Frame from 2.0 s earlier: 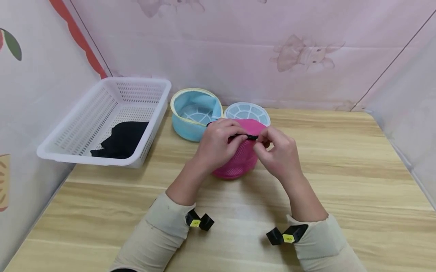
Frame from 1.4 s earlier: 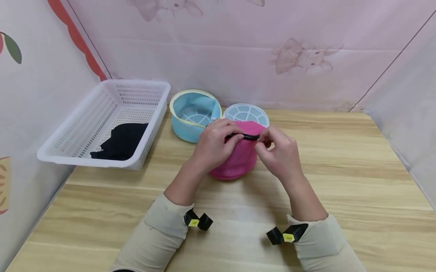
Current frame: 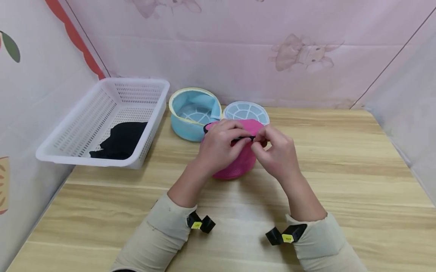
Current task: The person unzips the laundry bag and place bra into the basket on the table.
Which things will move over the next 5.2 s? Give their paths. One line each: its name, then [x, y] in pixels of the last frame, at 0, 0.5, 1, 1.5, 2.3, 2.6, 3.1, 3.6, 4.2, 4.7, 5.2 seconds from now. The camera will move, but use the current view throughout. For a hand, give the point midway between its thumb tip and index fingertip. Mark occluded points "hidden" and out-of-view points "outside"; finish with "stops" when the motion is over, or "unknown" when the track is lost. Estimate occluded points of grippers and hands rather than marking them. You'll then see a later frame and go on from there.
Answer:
left hand: [246, 138] [245, 136] [242, 134] [240, 133] [246, 138] [247, 138] [246, 137] [246, 138] [240, 132] [239, 133] [249, 141]
right hand: [256, 142] [257, 141] [260, 140] [260, 139] [257, 141] [256, 142] [259, 142] [264, 139] [267, 138] [264, 141] [260, 142]

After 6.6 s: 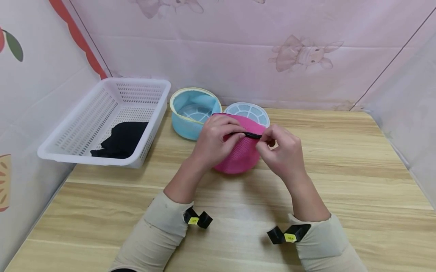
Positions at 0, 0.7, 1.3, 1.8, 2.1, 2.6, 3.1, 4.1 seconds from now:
left hand: [242, 133] [240, 132] [249, 138] [248, 135] [245, 134] [239, 129] [239, 129] [253, 139]

